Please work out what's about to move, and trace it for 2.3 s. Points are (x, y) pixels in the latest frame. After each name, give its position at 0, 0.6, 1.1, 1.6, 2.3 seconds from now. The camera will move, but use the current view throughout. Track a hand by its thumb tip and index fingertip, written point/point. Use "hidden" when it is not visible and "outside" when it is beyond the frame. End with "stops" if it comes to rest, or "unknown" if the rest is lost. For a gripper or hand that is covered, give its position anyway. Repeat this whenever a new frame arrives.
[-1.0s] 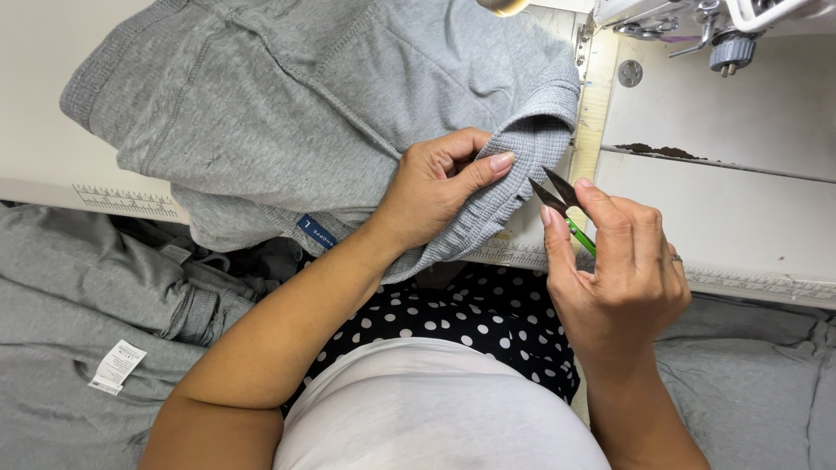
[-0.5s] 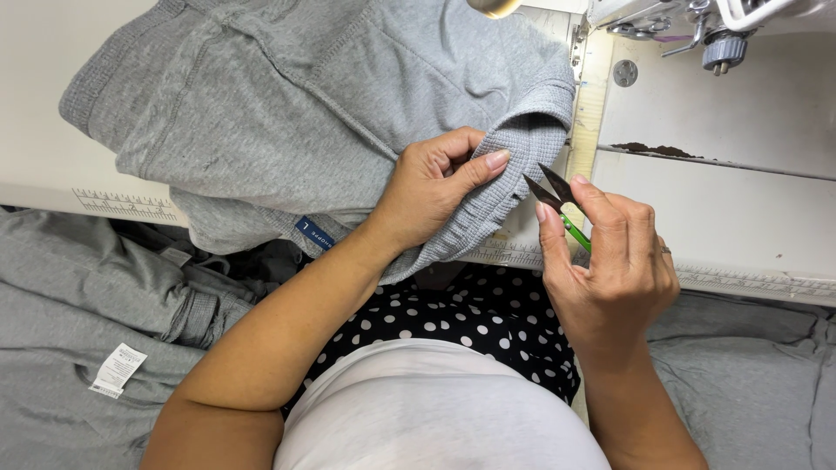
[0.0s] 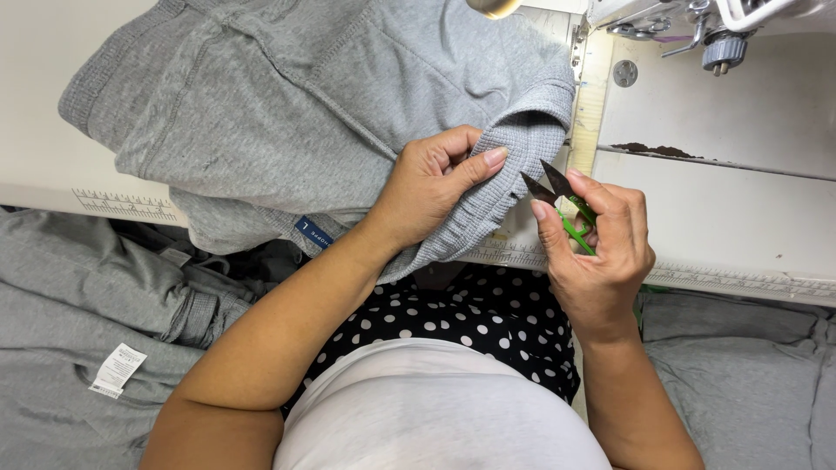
green-handled thread snips: (562, 205) (559, 201) (564, 219) (558, 223) (556, 219)
right hand: (543, 199)/(574, 178) (539, 190)/(575, 171) (545, 206)/(574, 192) (544, 209)/(568, 195) (533, 212)/(562, 190)

